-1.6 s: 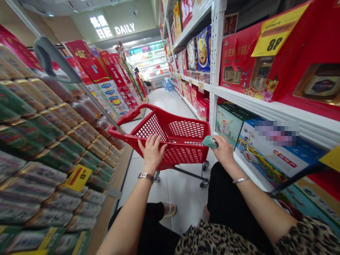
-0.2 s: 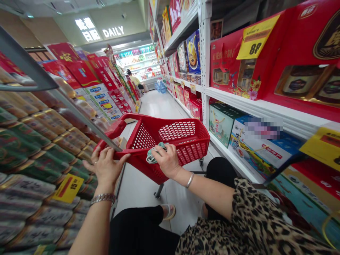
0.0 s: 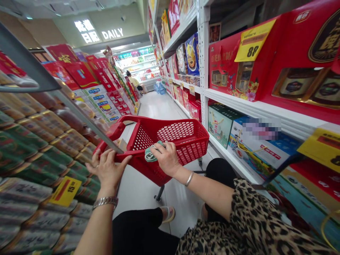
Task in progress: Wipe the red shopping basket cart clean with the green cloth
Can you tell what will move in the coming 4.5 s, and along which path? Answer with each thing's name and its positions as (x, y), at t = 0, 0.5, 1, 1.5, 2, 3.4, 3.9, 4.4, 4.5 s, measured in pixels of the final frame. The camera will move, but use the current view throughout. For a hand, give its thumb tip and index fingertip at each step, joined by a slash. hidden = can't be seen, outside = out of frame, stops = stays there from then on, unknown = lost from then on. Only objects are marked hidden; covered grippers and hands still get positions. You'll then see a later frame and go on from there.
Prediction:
green cloth: (153, 152) (191, 142) (210, 135) (192, 140) (159, 147) (152, 172) (161, 160) (184, 151) (192, 148)
left hand: (124, 157)/(117, 153) (124, 159)/(117, 154) (125, 158)/(118, 153) (127, 158)/(119, 152) (118, 158)/(119, 153) (116, 159)/(118, 156) (117, 160)/(119, 155) (122, 157)/(121, 155) (121, 156)/(121, 155)
right hand: (152, 154)/(145, 152) (193, 145)/(186, 140) (210, 141)/(206, 134) (194, 145)/(188, 138) (161, 153)/(153, 146) (145, 184)/(146, 183) (157, 167)/(155, 167) (186, 155)/(180, 155) (193, 152)/(187, 150)

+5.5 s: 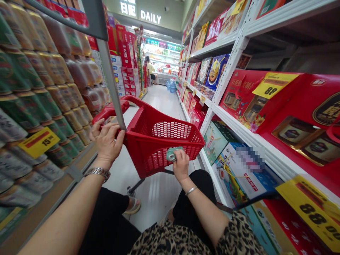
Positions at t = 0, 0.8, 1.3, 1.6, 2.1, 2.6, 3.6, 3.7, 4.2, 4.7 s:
green cloth: (173, 154) (171, 159) (206, 154) (199, 156) (165, 164) (152, 173) (182, 162) (176, 163) (147, 144) (149, 162)
right hand: (173, 160)/(169, 154) (171, 163)/(165, 161) (205, 161)/(201, 155) (199, 162)/(195, 158) (166, 168)/(161, 165) (151, 175)/(147, 177) (184, 167)/(180, 164) (178, 169)/(174, 166) (147, 150)/(141, 147) (143, 168)/(141, 169)

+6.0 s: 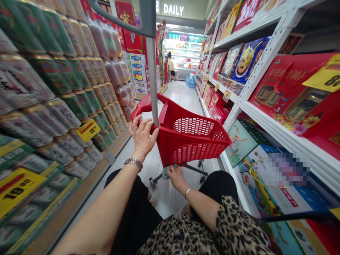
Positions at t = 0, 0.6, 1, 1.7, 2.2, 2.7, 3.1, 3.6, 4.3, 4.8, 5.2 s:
red shopping basket cart: (184, 135) (182, 133) (183, 134) (181, 134) (187, 134) (193, 134) (190, 133) (193, 132) (191, 130) (191, 128) (192, 132)
green cloth: (167, 172) (166, 142) (165, 131) (214, 139) (227, 135) (199, 134) (203, 132) (193, 144) (187, 169) (189, 161) (191, 145)
left hand: (153, 131)/(151, 126) (148, 131)/(152, 127) (148, 130)/(150, 126) (151, 132)/(152, 126) (163, 135)/(161, 126) (163, 136)/(164, 127) (147, 118)/(154, 120) (156, 123)/(162, 123) (157, 122)/(163, 123) (156, 124)/(163, 124) (164, 126)/(166, 128)
right hand: (167, 173)/(164, 174) (166, 146)/(161, 143) (165, 134)/(160, 129) (216, 146)/(210, 138) (226, 142)/(220, 136) (202, 140)/(194, 132) (204, 139)/(198, 132) (192, 151)/(188, 147) (183, 170)/(180, 171) (190, 164)/(184, 162) (194, 151)/(188, 144)

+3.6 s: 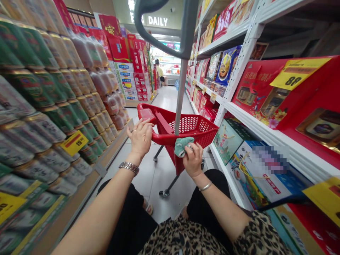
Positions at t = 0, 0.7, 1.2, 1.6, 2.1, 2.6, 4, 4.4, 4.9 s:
red shopping basket cart: (181, 135) (179, 133) (179, 131) (180, 134) (178, 139) (175, 136) (168, 137) stops
green cloth: (182, 146) (180, 171) (181, 163) (179, 147) (191, 142) (190, 141) (177, 139) (199, 134) (208, 132)
left hand: (144, 129)/(151, 128) (145, 128)/(152, 128) (144, 130)/(151, 129) (152, 131)/(155, 133) (153, 134)/(153, 125) (136, 128)/(136, 121) (144, 138)/(138, 132) (142, 139)/(137, 133) (140, 138)/(137, 133)
right hand: (182, 152)/(178, 149) (176, 172)/(174, 174) (183, 166)/(177, 164) (182, 153)/(176, 146) (193, 148)/(189, 138) (193, 147)/(189, 137) (177, 145)/(170, 135) (202, 140)/(194, 128) (206, 136)/(206, 128)

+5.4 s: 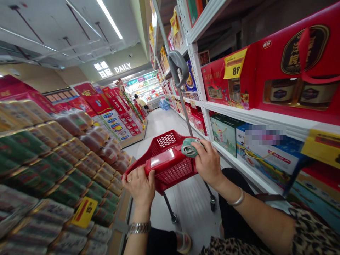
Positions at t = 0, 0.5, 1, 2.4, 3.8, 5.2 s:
red shopping basket cart: (170, 158) (172, 156) (172, 153) (173, 153) (175, 153) (177, 150)
green cloth: (190, 147) (194, 137) (185, 143) (205, 126) (181, 183) (190, 174)
left hand: (147, 170)/(142, 169) (142, 165)/(144, 164) (153, 161)/(158, 166) (163, 168)/(170, 167) (158, 167)/(165, 167) (162, 161)/(168, 162)
right hand: (196, 154)/(186, 145) (199, 142)/(189, 135) (190, 148)/(180, 141) (208, 132)/(198, 125) (183, 191)/(176, 195) (195, 182)/(183, 187)

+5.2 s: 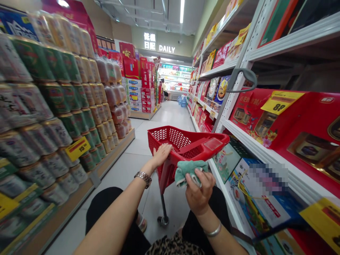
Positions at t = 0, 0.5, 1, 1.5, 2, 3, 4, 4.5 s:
red shopping basket cart: (182, 147) (182, 148) (184, 149) (184, 149) (184, 149) (178, 152) (176, 155) (175, 149)
green cloth: (189, 172) (175, 171) (170, 176) (166, 190) (174, 174) (176, 157) (195, 163) (161, 174)
left hand: (164, 148)/(168, 152) (166, 153)/(171, 150) (171, 152)/(176, 152) (171, 152)/(175, 151) (167, 153)/(171, 152) (155, 149)/(155, 155) (153, 149)/(152, 155) (151, 145)/(151, 151)
right hand: (188, 181)/(179, 178) (166, 180)/(161, 179) (160, 186)/(154, 182) (157, 199)/(155, 199) (178, 177)/(172, 172) (176, 166)/(172, 158) (189, 164)/(191, 158) (160, 176)/(155, 174)

